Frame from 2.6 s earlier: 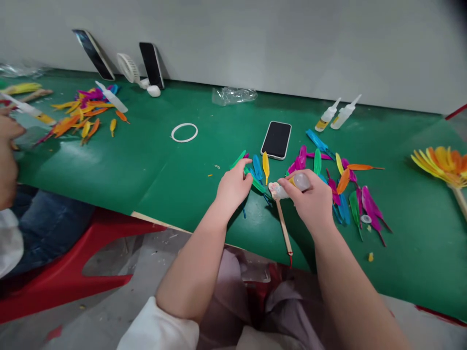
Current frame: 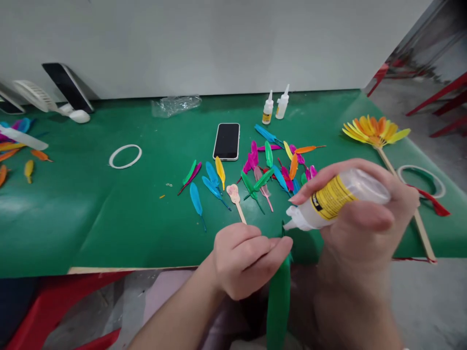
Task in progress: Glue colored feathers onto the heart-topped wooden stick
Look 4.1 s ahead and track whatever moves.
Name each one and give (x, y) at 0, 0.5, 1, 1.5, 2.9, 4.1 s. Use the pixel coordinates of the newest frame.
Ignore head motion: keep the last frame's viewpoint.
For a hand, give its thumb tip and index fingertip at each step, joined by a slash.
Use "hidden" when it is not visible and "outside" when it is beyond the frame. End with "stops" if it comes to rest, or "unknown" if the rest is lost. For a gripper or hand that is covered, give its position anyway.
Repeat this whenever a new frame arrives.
glue bottle with yellow label: (336, 197) (326, 198) (333, 186) (336, 199) (332, 207) (331, 206)
green feather: (279, 297) (294, 298) (290, 294) (289, 288) (281, 280) (281, 280)
left hand: (280, 246)/(291, 245) (286, 248)/(286, 257) (287, 246)/(288, 253) (288, 248)/(295, 243) stops

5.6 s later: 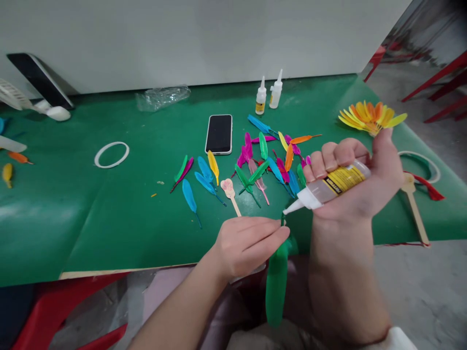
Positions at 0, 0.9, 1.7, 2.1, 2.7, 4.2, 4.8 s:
glue bottle with yellow label: (332, 187) (341, 203) (341, 199) (346, 198) (339, 197) (303, 153) (283, 173)
green feather: (277, 279) (272, 276) (270, 275) (274, 278) (274, 278) (175, 174) (197, 185)
left hand: (280, 241)/(287, 234) (280, 244)/(287, 234) (281, 244)/(289, 235) (279, 244)/(288, 234) (278, 243)/(289, 235) (201, 176)/(183, 166) (199, 182)/(186, 166)
right hand: (401, 124)/(354, 168) outside/(361, 194) outside/(360, 190) outside/(376, 184) (435, 123)/(366, 181) (326, 135)/(305, 141) (286, 175)/(285, 164)

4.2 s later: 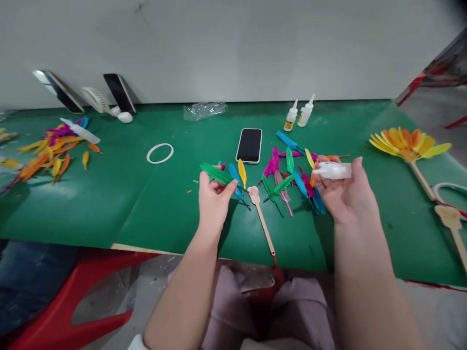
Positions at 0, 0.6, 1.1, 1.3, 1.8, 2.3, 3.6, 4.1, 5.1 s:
glue bottle with yellow label: (333, 171) (312, 187) (309, 193) (312, 193) (309, 194) stops
green feather: (217, 175) (229, 187) (231, 192) (231, 192) (233, 196) (235, 198) (231, 197) stops
left hand: (238, 179)/(223, 169) (233, 184)/(222, 170) (232, 188)/(220, 169) (232, 188)/(220, 169) (234, 192)/(226, 174) (234, 194)/(226, 175) (220, 189)/(213, 172) (223, 191)/(216, 173) (225, 194)/(221, 176)
right hand: (359, 156)/(336, 160) (315, 189)/(313, 179) (303, 199)/(314, 177) (303, 198)/(317, 174) (299, 200)/(319, 170) (288, 234)/(282, 223) (257, 214)/(251, 201) (260, 212)/(255, 197) (258, 213)/(252, 203)

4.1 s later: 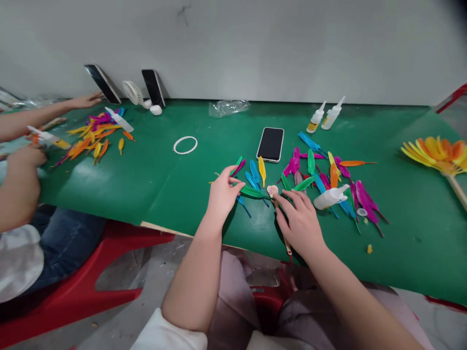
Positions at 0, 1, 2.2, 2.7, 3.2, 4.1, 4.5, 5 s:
green feather: (251, 193) (252, 194) (252, 194) hidden hidden (242, 180) (242, 180) hidden
green feather: (304, 184) (304, 184) (304, 184) (304, 184) (304, 184) (278, 158) (282, 162) (247, 177)
heart-topped wooden stick: (276, 203) (276, 203) (283, 220) (273, 220) stops
left hand: (243, 184)/(238, 167) (244, 188)/(242, 171) (245, 183)/(242, 169) (268, 195)/(270, 194) (282, 194)/(280, 193) (279, 186)/(275, 182) (275, 188)/(272, 185) (277, 185)/(271, 184)
right hand: (279, 209)/(274, 194) (277, 209)/(271, 199) (283, 209)/(280, 205) (273, 219)/(272, 222) (389, 198)/(373, 220) (340, 211)/(339, 194) (337, 211)/(340, 191) (323, 203)/(325, 198)

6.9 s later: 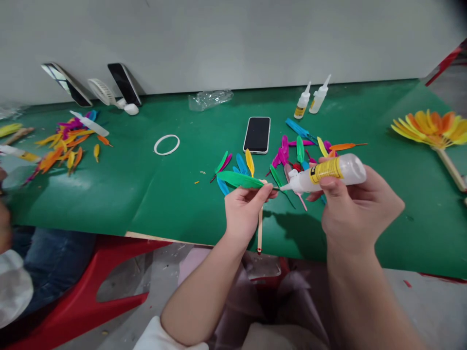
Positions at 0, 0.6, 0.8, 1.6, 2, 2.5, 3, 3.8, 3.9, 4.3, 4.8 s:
glue bottle with yellow label: (327, 174) (327, 176) (346, 171) (333, 168) (332, 168) (335, 168) (319, 173) (308, 176) (306, 176) (304, 176) (311, 179)
green feather: (242, 180) (241, 178) (240, 179) (243, 182) (242, 183) (242, 182) (232, 181) (227, 187) (227, 190) (229, 199) (227, 197)
left hand: (271, 184)/(271, 186) (269, 182)/(269, 186) (269, 183)/(269, 185) (274, 187)/(275, 185) (274, 190)/(275, 187) (275, 191)/(277, 186) (266, 185)/(264, 183) (260, 184)/(260, 182) (262, 186)/(261, 183) (264, 193)/(264, 187) (263, 191)/(262, 186)
right hand: (317, 176)/(324, 169) (317, 179)/(328, 169) (350, 172)/(348, 164) (349, 158)/(335, 164) (343, 159)/(333, 161) (345, 160)/(335, 158) (348, 151)/(329, 158) (332, 155)/(312, 162) stops

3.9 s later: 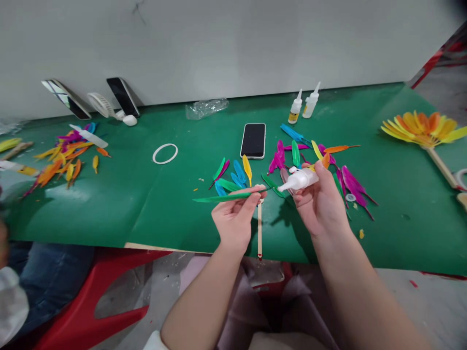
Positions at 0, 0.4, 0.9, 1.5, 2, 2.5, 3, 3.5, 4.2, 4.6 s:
glue bottle with yellow label: (301, 180) (300, 180) (306, 183) (378, 173) (331, 178) (313, 190) (335, 178) (453, 211) (316, 187) hidden
green feather: (225, 197) (228, 207) (225, 204) (224, 186) (242, 184) (267, 184) (219, 160) (147, 172) (219, 219) (260, 181)
left hand: (258, 192)/(257, 189) (261, 199)/(261, 193) (260, 197)/(259, 192) (255, 185)/(254, 189) (272, 195)/(271, 193) (285, 205)/(282, 209) (247, 170)/(242, 174) (172, 146)/(172, 151) (253, 201)/(251, 198) (275, 192)/(271, 194)
right hand: (323, 159)/(304, 166) (322, 160)/(306, 166) (323, 158)/(303, 166) (396, 147)/(359, 153) (347, 158)/(337, 158) (322, 161)/(310, 168) (358, 173)/(345, 169) (454, 210)/(429, 199) (308, 199)/(321, 178) (285, 201)/(281, 187)

